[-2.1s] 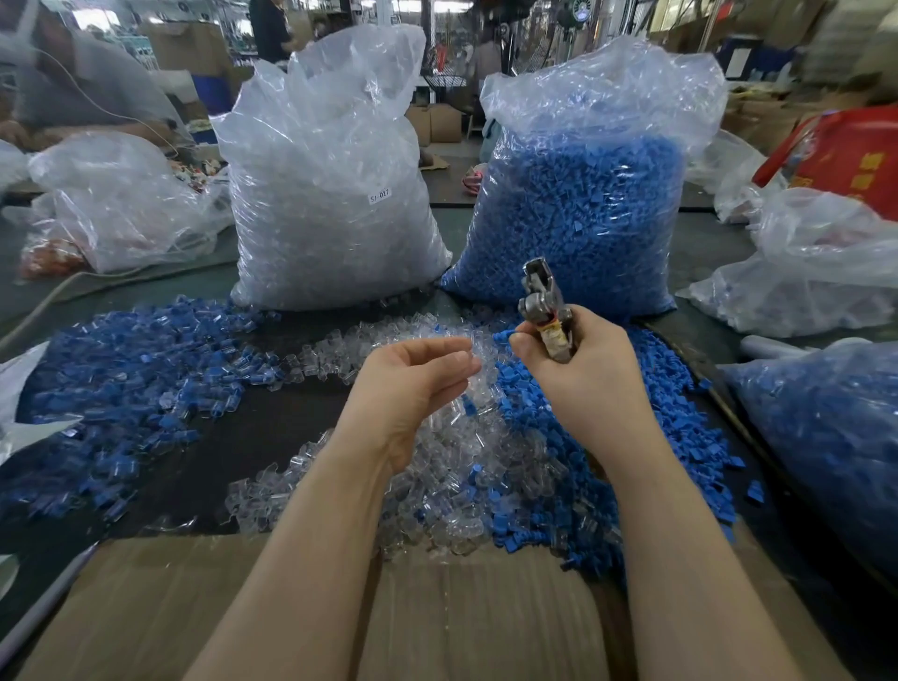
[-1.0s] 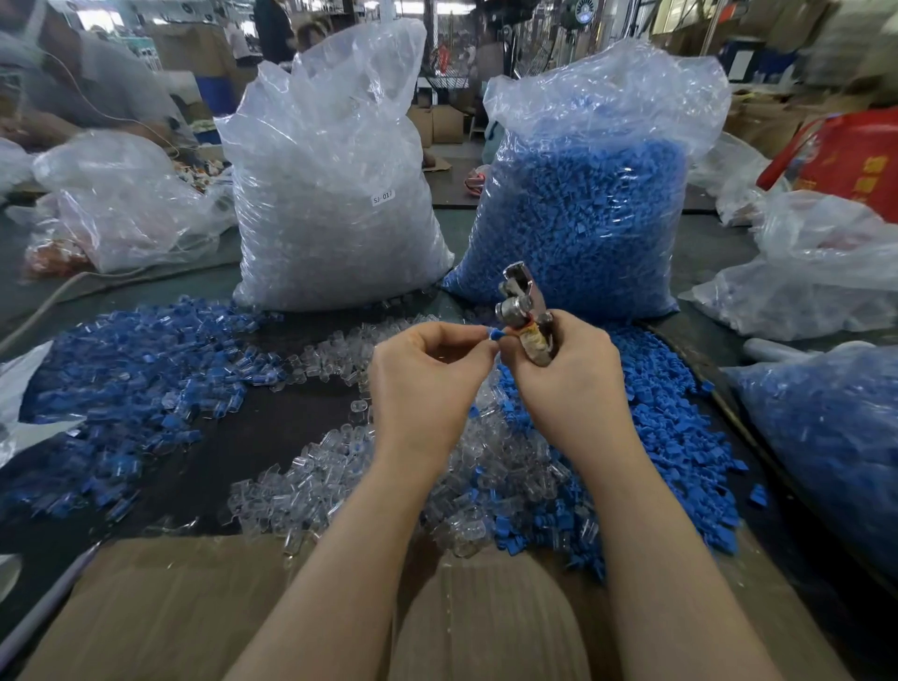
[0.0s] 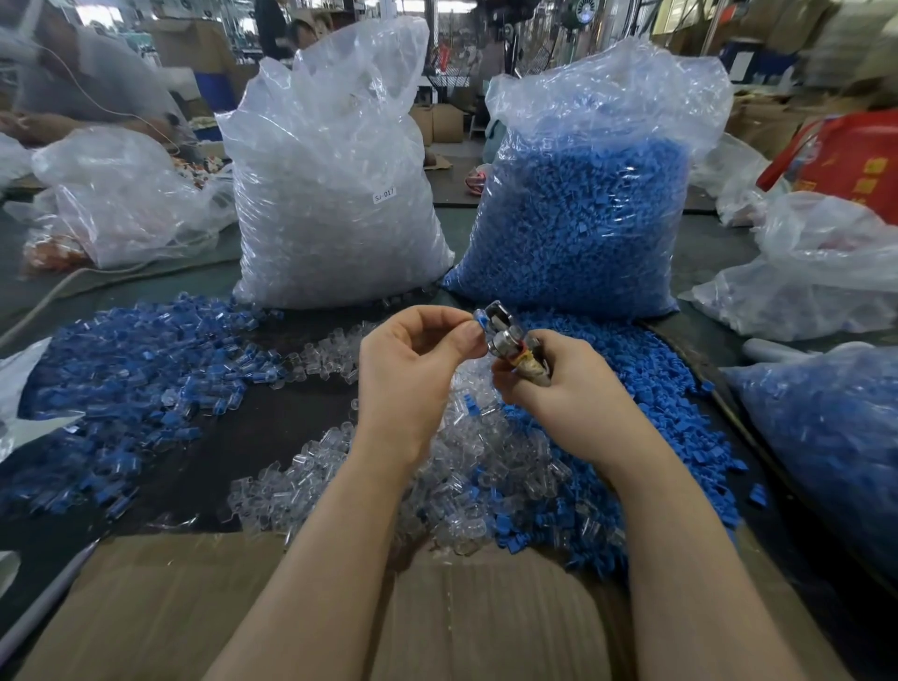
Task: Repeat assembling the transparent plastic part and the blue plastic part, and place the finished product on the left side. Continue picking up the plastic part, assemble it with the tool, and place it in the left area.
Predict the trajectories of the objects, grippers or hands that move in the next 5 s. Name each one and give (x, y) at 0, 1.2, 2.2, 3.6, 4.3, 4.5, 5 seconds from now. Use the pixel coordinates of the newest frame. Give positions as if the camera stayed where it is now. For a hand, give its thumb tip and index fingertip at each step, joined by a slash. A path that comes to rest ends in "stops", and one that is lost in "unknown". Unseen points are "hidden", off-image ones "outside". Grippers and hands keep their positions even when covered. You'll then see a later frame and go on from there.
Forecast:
metal pliers with yellow taped handle: (515, 348) (550, 346) (571, 381) (559, 321) (532, 317) (527, 319) (530, 338)
small blue and clear plastic parts: (481, 320) (278, 417) hidden hidden hidden hidden hidden
small blue and clear plastic parts: hidden hidden hidden hidden (498, 343) (493, 342) (482, 329)
left hand: (475, 330)/(473, 323) (261, 401)/(270, 404) (352, 401)/(356, 384) (480, 351)/(472, 343) (494, 353)/(496, 336) (498, 348)/(491, 338) (477, 339)/(476, 332)
right hand: (493, 370)/(507, 372) (535, 367)/(546, 375) (571, 401)/(592, 406) (530, 348)/(532, 339) (505, 342)/(518, 333) (505, 344)/(511, 338) (508, 362)/(519, 366)

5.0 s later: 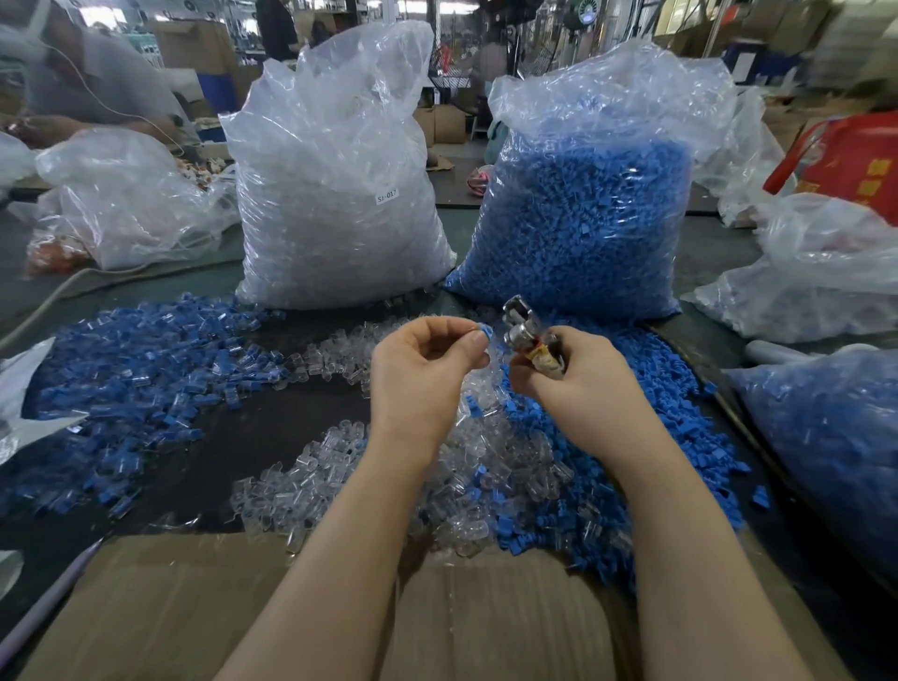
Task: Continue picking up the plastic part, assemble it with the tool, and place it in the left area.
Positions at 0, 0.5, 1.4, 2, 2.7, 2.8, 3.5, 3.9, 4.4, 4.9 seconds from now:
metal pliers with yellow taped handle: (533, 340) (536, 318) (522, 352) (515, 350) (546, 348) (547, 349) (508, 370) (495, 371) (569, 369) (553, 376)
left hand: (480, 341)/(479, 334) (496, 342)/(495, 334) (484, 337)/(486, 329) (479, 337)/(480, 328) (250, 393)/(266, 389) (279, 388)/(296, 388) (510, 347)/(505, 380) (483, 341)/(484, 367) (419, 392)/(404, 381) (420, 383)/(414, 373)
right hand: (510, 364)/(522, 368) (506, 332)/(512, 351) (500, 376)/(520, 382) (503, 370)/(522, 383) (527, 365)/(541, 373) (528, 368)/(543, 374) (509, 383)/(519, 379) (521, 395)/(524, 371) (592, 406)/(617, 397) (581, 413)/(593, 407)

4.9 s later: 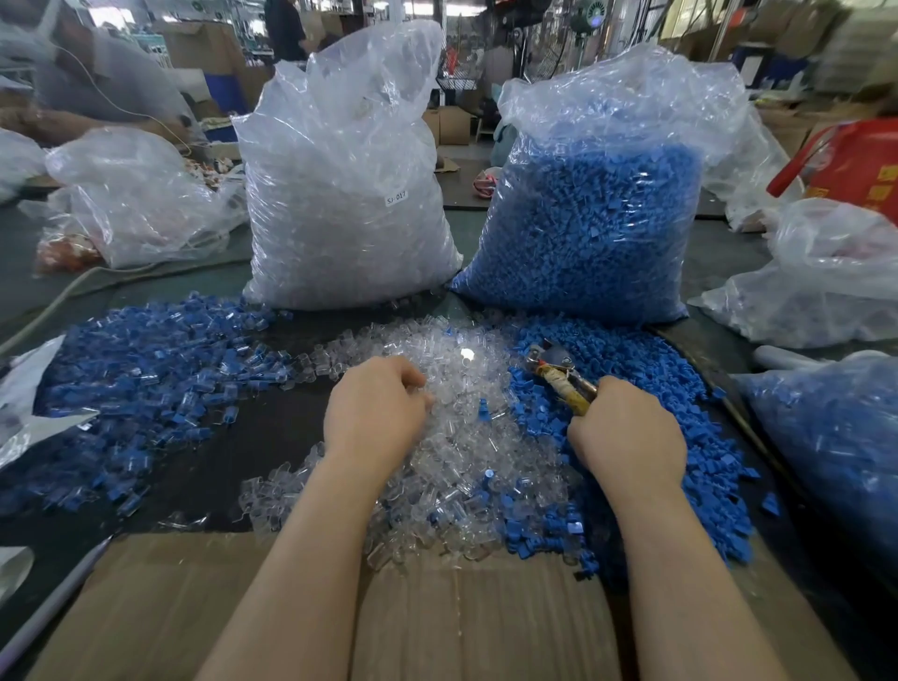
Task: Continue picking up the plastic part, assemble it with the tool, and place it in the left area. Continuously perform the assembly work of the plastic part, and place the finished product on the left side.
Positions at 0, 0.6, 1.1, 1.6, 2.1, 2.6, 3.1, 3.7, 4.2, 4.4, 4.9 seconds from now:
metal pliers with yellow taped handle: (560, 379) (525, 324) (523, 315) (538, 312) (541, 309) (544, 305) (536, 302) (535, 302) (522, 304) stops
left hand: (427, 385)/(421, 375) (508, 366)/(505, 350) (491, 367)/(496, 362) (475, 398)/(465, 367) (459, 375)/(450, 358) (484, 359)/(481, 344) (476, 351)/(481, 340) (495, 347)/(492, 337) (491, 347)/(487, 337) (478, 343)/(477, 336) (493, 349)/(496, 341)
right hand: (588, 416)/(600, 411) (516, 370)/(531, 381) (503, 365)/(502, 361) (517, 359)/(523, 367) (518, 353)/(524, 365) (515, 348)/(520, 359) (502, 348)/(509, 358) (506, 338)/(515, 349) (501, 346)/(499, 352) (504, 357)/(505, 357) (505, 345)/(512, 355)

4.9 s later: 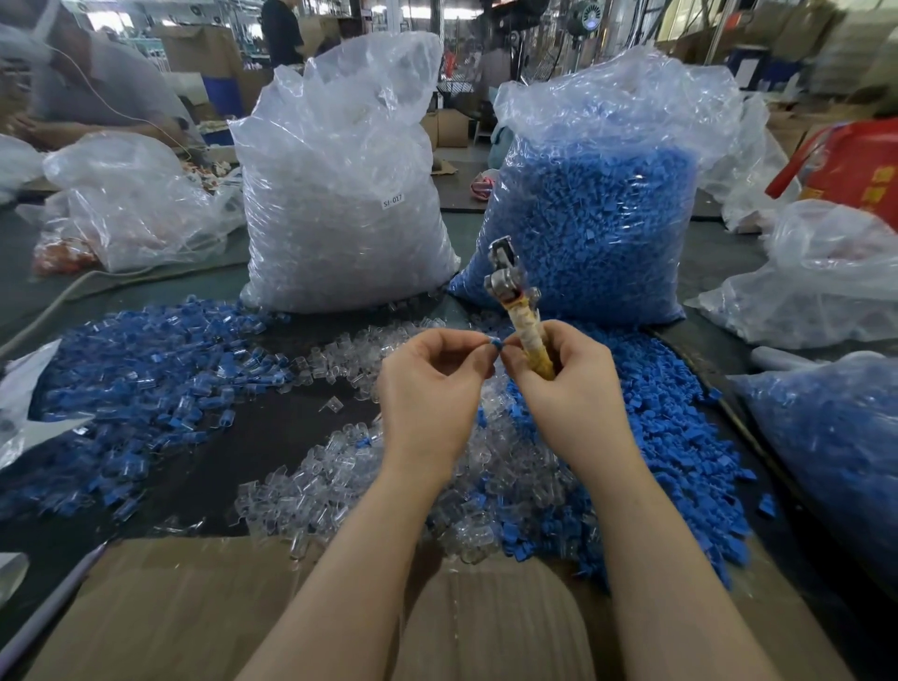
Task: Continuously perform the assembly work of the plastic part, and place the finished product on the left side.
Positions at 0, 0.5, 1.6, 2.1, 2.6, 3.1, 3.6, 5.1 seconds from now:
metal pliers with yellow taped handle: (519, 307) (512, 309) (507, 355) (504, 358) (529, 342) (574, 367) (558, 384) (555, 384)
small blue and clear plastic parts: (495, 343) (497, 344) (462, 319) (460, 322) hidden hidden hidden hidden
left hand: (489, 351)/(492, 344) (489, 350)/(488, 344) (456, 326)/(458, 322) (452, 330)/(454, 324) (378, 339)/(378, 332) (253, 393)/(245, 373) (340, 397)/(336, 395) (470, 369)/(462, 359)
right hand: (502, 348)/(508, 358) (502, 353)/(503, 356) (509, 415)/(513, 399) (524, 413)/(520, 413) (533, 384)/(544, 388) (593, 399)/(606, 403) (585, 415)/(596, 411) (576, 419)/(593, 426)

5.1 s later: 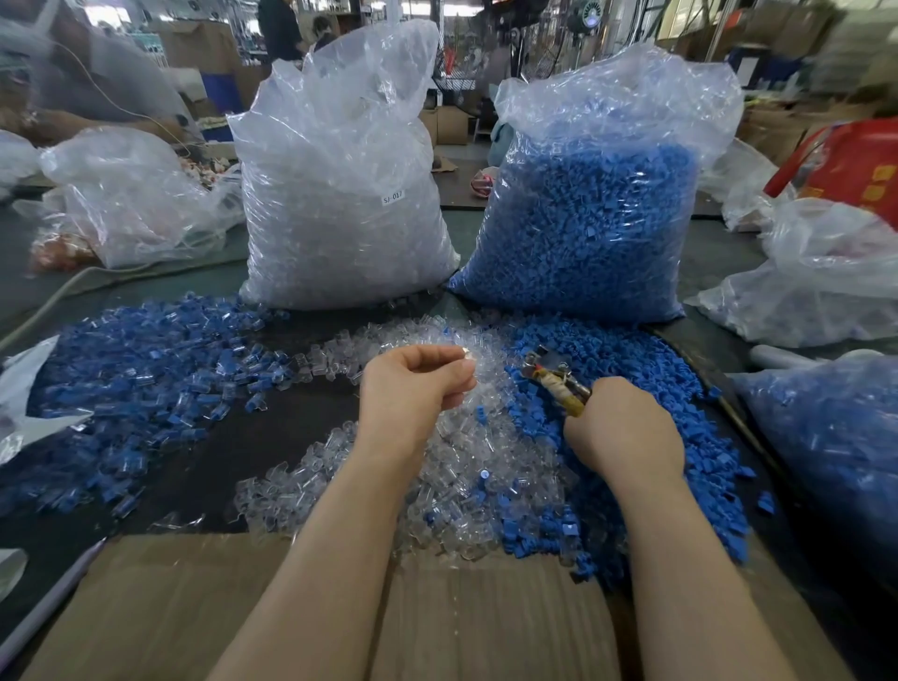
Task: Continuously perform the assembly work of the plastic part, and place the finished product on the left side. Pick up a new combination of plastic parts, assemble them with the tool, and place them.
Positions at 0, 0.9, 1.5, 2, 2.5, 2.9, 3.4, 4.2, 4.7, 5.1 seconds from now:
metal pliers with yellow taped handle: (556, 382) (532, 327) (518, 314) (531, 302) (520, 302) (519, 300) (520, 325) (517, 302) (501, 343) (499, 349)
small blue and clear plastic parts: hidden (508, 373) (496, 349) (498, 341) (500, 348) (500, 342) (472, 326) (488, 336) (458, 315) (459, 315)
left hand: (471, 367)/(462, 357) (493, 357)/(483, 354) (489, 352)/(484, 345) (487, 344)/(480, 332) (489, 350)/(492, 333) (497, 350)/(495, 341) (467, 333)/(465, 328) (480, 344)/(481, 337) (452, 321)/(452, 317) (452, 322)/(452, 319)
right hand: (577, 417)/(594, 424) (514, 374)/(526, 373) (495, 349)/(498, 358) (505, 349)/(504, 346) (501, 356)/(510, 341) (507, 352)/(509, 340) (501, 376)/(503, 370) (493, 337)/(496, 356) (485, 393)/(503, 388) (493, 406)/(509, 390)

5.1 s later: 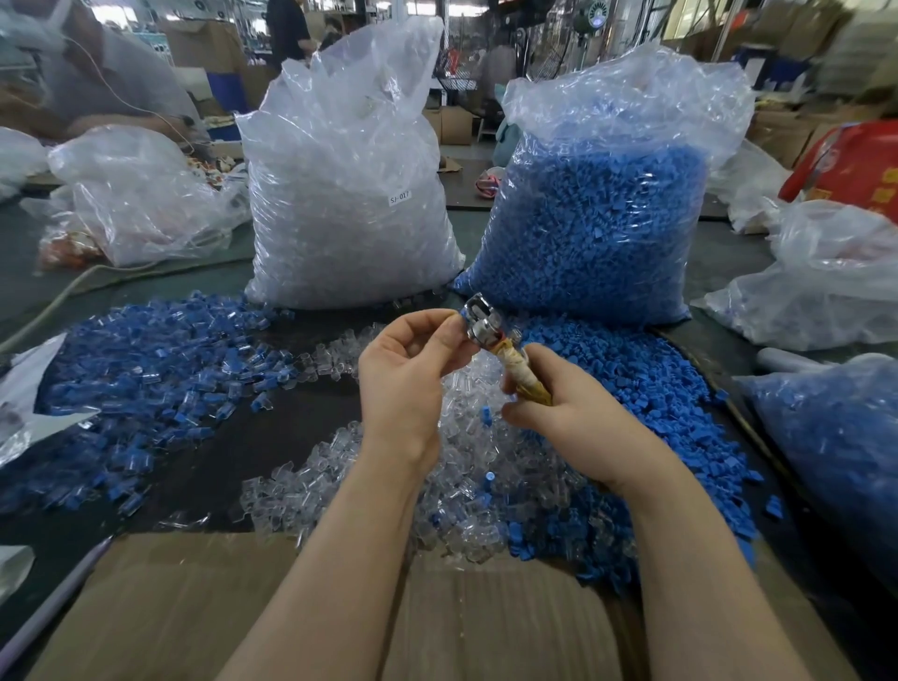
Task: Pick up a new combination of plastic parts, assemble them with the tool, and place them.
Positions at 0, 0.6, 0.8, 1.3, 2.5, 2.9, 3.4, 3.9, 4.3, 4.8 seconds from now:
metal pliers with yellow taped handle: (505, 350) (500, 353) (532, 353) (562, 377) (569, 339) (562, 329) (563, 313) (556, 307) (549, 305) (536, 307)
small blue plastic part: hidden hidden hidden hidden hidden hidden (522, 347) (512, 340) (511, 334) (504, 335)
left hand: (458, 322)/(459, 319) (447, 322)/(448, 317) (344, 350)/(347, 347) (260, 387)/(247, 365) (438, 373)/(442, 375) (459, 372)/(455, 360) (495, 366)/(491, 362) (508, 351)/(503, 345) (506, 344)/(505, 336) (502, 342)/(501, 336)
right hand: (499, 408)/(515, 391) (511, 403)/(517, 397) (537, 380)/(546, 388) (583, 415)/(595, 420) (556, 372)/(565, 357) (548, 369)/(550, 367) (526, 347)/(532, 354) (521, 339)/(533, 352) (516, 338)/(524, 349) (512, 342)/(514, 352)

